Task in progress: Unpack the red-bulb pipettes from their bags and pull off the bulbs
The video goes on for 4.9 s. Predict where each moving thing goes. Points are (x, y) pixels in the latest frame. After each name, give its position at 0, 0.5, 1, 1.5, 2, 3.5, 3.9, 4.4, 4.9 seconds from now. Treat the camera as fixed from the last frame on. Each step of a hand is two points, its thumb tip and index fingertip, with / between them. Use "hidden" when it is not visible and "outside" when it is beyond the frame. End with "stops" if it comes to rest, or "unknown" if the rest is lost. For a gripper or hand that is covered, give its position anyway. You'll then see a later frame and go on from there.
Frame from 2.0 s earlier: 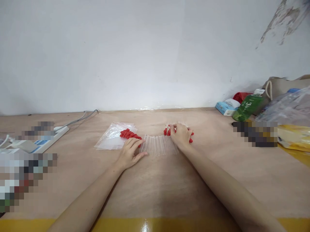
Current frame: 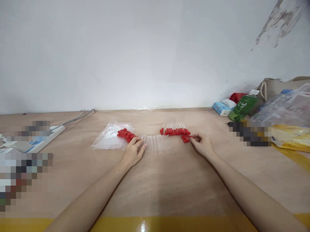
red rubber pipette bulb: hidden hidden hidden hidden (167, 150) (196, 131) (194, 135) (190, 133) hidden
clear pipette tube: hidden hidden hidden hidden (155, 150) (143, 139) (144, 144) hidden hidden
left hand: (145, 144)/(146, 141) (145, 145)/(146, 142) (144, 146)/(146, 141) (144, 147)/(146, 143) (149, 149)/(152, 142) (142, 142)/(146, 138) (149, 147)/(149, 141) (148, 145)/(148, 142) (147, 145)/(148, 140)
right hand: (191, 139)/(191, 137) (190, 138)/(188, 137) (189, 133)/(189, 130) (189, 128)/(187, 126) (173, 151)/(167, 148) (196, 133)/(197, 131) (195, 136)/(195, 136) (190, 132)/(189, 133) (191, 127)/(190, 129)

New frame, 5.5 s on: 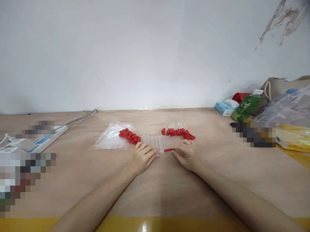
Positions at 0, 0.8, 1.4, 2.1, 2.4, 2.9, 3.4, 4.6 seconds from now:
red rubber pipette bulb: (168, 150) (167, 156) (185, 137) (194, 134) (192, 133) hidden hidden hidden
clear pipette tube: (158, 152) (159, 156) (145, 141) (148, 144) hidden hidden hidden hidden
red rubber pipette bulb: hidden hidden hidden hidden hidden (189, 130) (172, 146) (190, 134)
clear pipette tube: hidden hidden hidden hidden hidden (184, 125) (161, 141) (147, 140)
left hand: (157, 154)/(159, 150) (157, 156)/(157, 156) (143, 146)/(148, 141) (155, 152)/(154, 143) (153, 156)/(154, 143) (153, 157)/(153, 143) (152, 150)/(153, 138) (146, 146)/(151, 139)
right hand: (173, 151)/(170, 149) (171, 157)/(171, 158) (186, 140)/(183, 138) (195, 133)/(194, 133) (191, 132)/(191, 132) (189, 129)/(190, 132) (177, 147)/(175, 146) (193, 135)/(190, 131)

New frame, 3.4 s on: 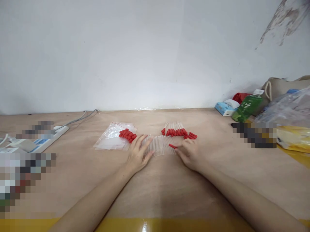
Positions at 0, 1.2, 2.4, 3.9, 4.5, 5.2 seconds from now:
red rubber pipette bulb: (172, 146) (190, 134) (186, 132) hidden hidden hidden
clear pipette tube: (161, 142) (147, 140) hidden hidden hidden hidden
red rubber pipette bulb: hidden hidden hidden (169, 155) (194, 128) (190, 133)
clear pipette tube: hidden hidden hidden (160, 155) (154, 138) hidden
left hand: (152, 150)/(153, 138) (146, 146)/(151, 139) (157, 155)/(160, 145) (156, 154)/(158, 153) (153, 142)/(156, 141) (155, 149)/(155, 143)
right hand: (178, 148)/(176, 147) (193, 136)/(190, 132) (183, 131)/(184, 130) (173, 154)/(172, 154) (195, 130)/(197, 129) (190, 129)/(191, 131)

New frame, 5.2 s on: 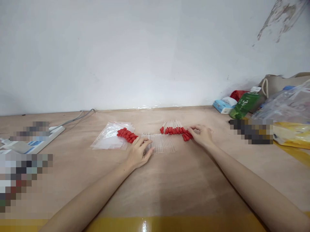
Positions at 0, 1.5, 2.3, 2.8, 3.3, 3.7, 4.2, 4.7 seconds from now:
red rubber pipette bulb: hidden (169, 152) (170, 155) (191, 121) (188, 127) stops
clear pipette tube: hidden (160, 152) (159, 155) (160, 136) (164, 143) hidden hidden hidden
left hand: (153, 148)/(154, 142) (158, 154)/(159, 152) (153, 154)/(155, 154) (156, 143)/(163, 137) (174, 151)/(171, 145) (162, 154)/(163, 146) (158, 147)/(159, 144) (164, 129)/(161, 131)
right hand: (189, 128)/(189, 129) (169, 153)/(168, 151) (176, 153)/(174, 154) (193, 124)/(192, 122) (190, 128)/(191, 128) (190, 125)/(190, 127) (182, 144)/(192, 144) (184, 153)/(193, 151)

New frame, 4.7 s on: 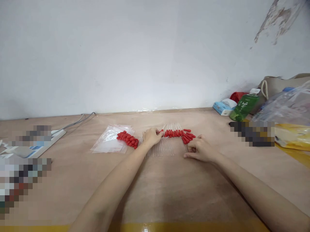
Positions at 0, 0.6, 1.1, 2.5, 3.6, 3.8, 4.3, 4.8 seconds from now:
red rubber pipette bulb: (161, 131) (160, 150) (157, 154) (123, 133) hidden hidden hidden hidden
clear pipette tube: (165, 126) (174, 143) (168, 154) (179, 141) hidden hidden hidden hidden
left hand: (163, 132)/(160, 134) (158, 153)/(159, 152) (156, 157)/(157, 153) (124, 135)/(124, 132) (143, 152)/(142, 152) (143, 152)/(143, 151) (160, 158)/(161, 148) (163, 159)/(165, 159)
right hand: (184, 156)/(193, 153) (167, 147)/(166, 139) (171, 157)/(168, 154) (183, 141)/(181, 140) (157, 131)/(162, 131) (157, 130)/(161, 131) (180, 152)/(179, 151) (180, 157)/(177, 158)

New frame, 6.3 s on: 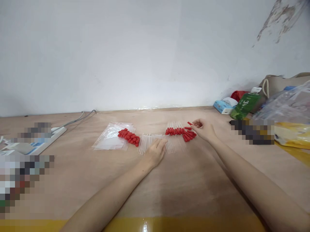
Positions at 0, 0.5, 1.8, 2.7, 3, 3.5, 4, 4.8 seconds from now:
clear pipette tube: (165, 140) (169, 145) hidden hidden hidden hidden hidden hidden
red rubber pipette bulb: hidden hidden (183, 141) (179, 153) (199, 135) (193, 128) hidden hidden
clear pipette tube: hidden hidden (171, 136) (171, 152) (166, 142) (177, 140) hidden hidden
left hand: (163, 145)/(168, 142) (173, 154)/(172, 148) (169, 148)/(165, 133) (165, 151)/(170, 151) (160, 146)/(167, 139) (179, 146)/(180, 149) (173, 141)/(175, 139) (162, 148)/(165, 139)
right hand: (192, 126)/(192, 124) (191, 127)/(190, 128) (187, 144)/(184, 141) (181, 152)/(181, 153) (198, 138)/(195, 134) (190, 127)/(191, 127) (185, 128)/(186, 130) (185, 131)/(185, 132)

